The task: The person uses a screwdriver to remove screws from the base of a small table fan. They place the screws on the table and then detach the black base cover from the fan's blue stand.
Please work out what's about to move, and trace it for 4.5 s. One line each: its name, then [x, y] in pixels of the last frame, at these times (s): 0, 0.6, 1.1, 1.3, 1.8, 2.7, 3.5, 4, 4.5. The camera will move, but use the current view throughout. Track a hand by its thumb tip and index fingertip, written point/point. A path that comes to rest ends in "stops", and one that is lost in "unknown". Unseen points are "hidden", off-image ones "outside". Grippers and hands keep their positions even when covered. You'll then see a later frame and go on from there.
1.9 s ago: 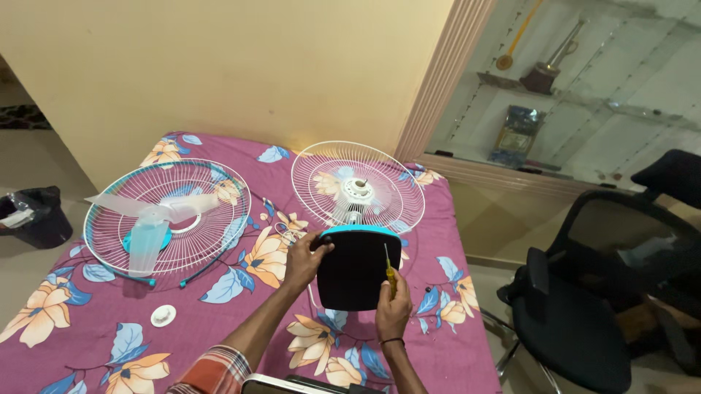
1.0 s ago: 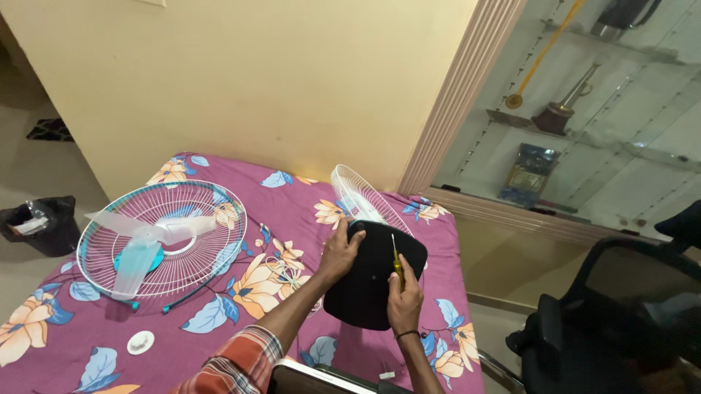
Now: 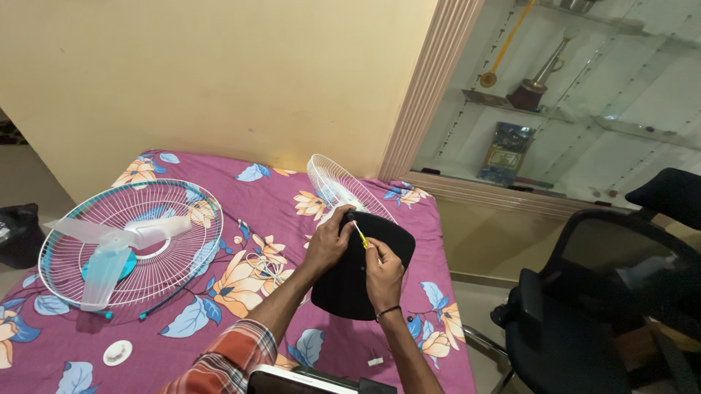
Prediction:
table fan with black base and white rear grille: [359, 247] [358, 250] [356, 252] [354, 255] [350, 257] [353, 264] stops
yellow-handled screwdriver: [366, 243] [363, 243] [360, 239] [358, 235] [355, 237] [365, 237] [365, 268] [361, 264] [360, 261]
left hand: [354, 224]/[352, 208] [356, 226]/[351, 212] [354, 228]/[350, 211] [353, 231]/[348, 212] [350, 234]/[347, 217] [355, 246]/[351, 227] stops
right hand: [371, 244]/[367, 238] [369, 244]/[360, 243] [366, 237]/[359, 239] [364, 234]/[362, 235] [355, 241]/[358, 242] [365, 247]/[366, 242] [374, 268]/[357, 268] [370, 263]/[354, 264] [369, 261]/[356, 263]

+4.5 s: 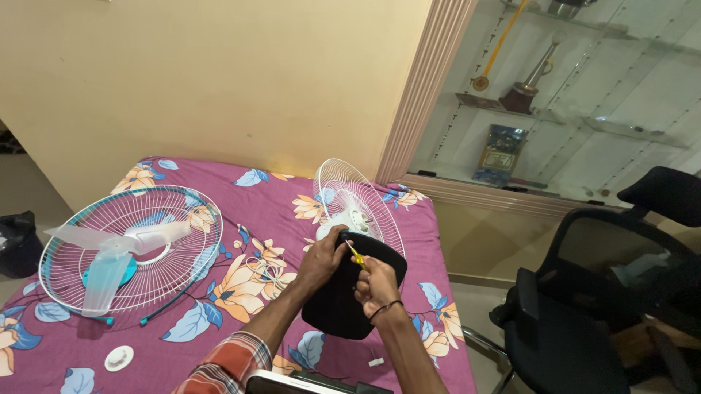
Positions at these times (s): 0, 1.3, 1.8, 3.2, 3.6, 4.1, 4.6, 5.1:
yellow-handled screwdriver: [358, 258] [361, 256] [356, 259] [357, 243] [359, 245] [361, 257] [357, 254] [359, 249]
right hand: [367, 258]/[354, 261] [360, 263]/[361, 249] [365, 260]/[349, 261] [365, 257]/[364, 235] [368, 258]/[366, 240] [367, 260]/[364, 265] [364, 258]/[358, 262] [366, 253]/[363, 257]

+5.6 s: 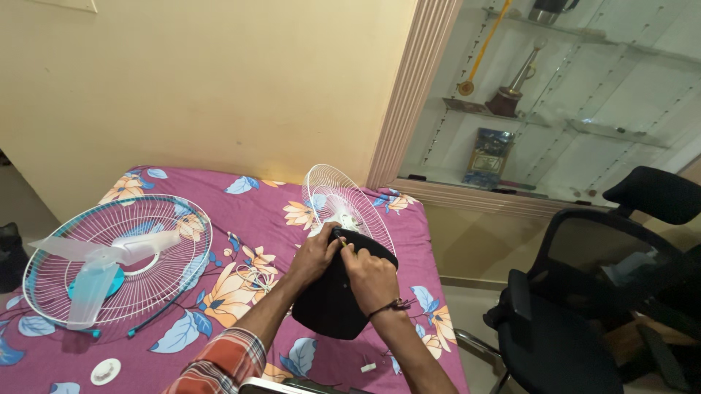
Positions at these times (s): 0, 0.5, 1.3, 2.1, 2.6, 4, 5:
yellow-handled screwdriver: [345, 245] [358, 256] [349, 257] [345, 243] [348, 248] [347, 259] [347, 251]
right hand: [354, 257]/[349, 245] [360, 258]/[357, 253] [357, 260]/[346, 262] [353, 255]/[352, 241] [355, 259]/[355, 243] [356, 261]/[340, 263] [350, 251]/[352, 251]

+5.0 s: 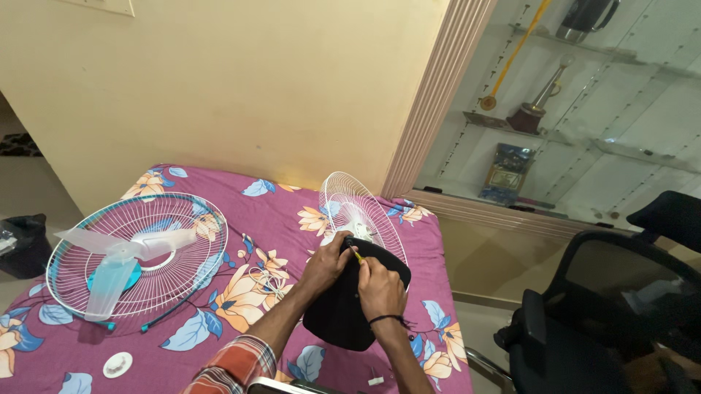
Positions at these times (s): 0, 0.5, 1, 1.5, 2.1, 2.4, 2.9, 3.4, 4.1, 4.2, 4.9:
right hand: [364, 261]/[365, 261] [363, 258]/[362, 248] [380, 266]/[370, 268] [370, 272]/[355, 275] [368, 262]/[367, 265] [363, 263]/[366, 251] [374, 269]/[368, 250] [371, 269]/[354, 271] [365, 266]/[353, 271] stops

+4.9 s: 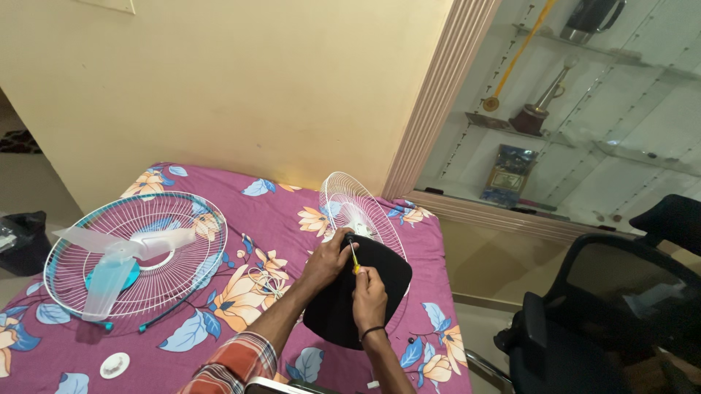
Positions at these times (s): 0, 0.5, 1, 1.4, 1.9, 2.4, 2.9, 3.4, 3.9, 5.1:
yellow-handled screwdriver: [356, 267] [363, 255] [360, 257] [365, 258] [362, 269] [360, 270] [361, 255] [360, 255] [372, 267] [362, 269]
right hand: [362, 269]/[355, 273] [369, 256]/[371, 257] [362, 263]/[358, 245] [367, 266]/[369, 254] [369, 270]/[354, 272] [367, 271]/[352, 272] [364, 259]/[367, 260] [365, 267]/[359, 248] [380, 265]/[363, 269] [367, 269]/[354, 273]

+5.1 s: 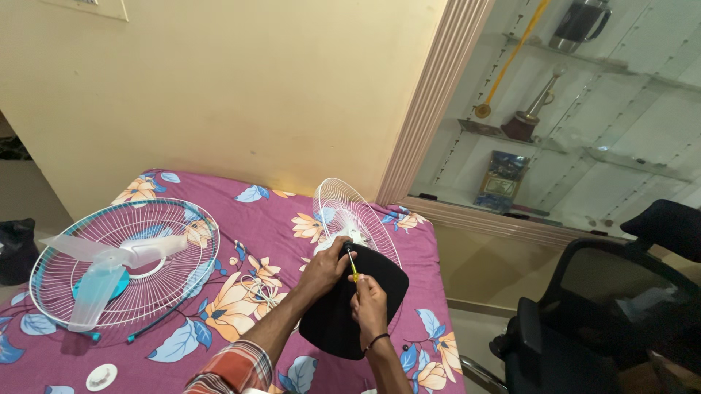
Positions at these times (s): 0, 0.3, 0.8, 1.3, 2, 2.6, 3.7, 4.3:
yellow-handled screwdriver: [356, 276] [358, 274] [356, 260] [365, 272] [358, 277] [360, 268] [388, 268] [426, 368]
right hand: [362, 276]/[348, 280] [362, 271]/[352, 279] [358, 266]/[363, 263] [367, 276]/[359, 259] [365, 275]/[350, 280] [365, 266]/[360, 271] [386, 277]/[392, 264] [422, 373]/[427, 370]

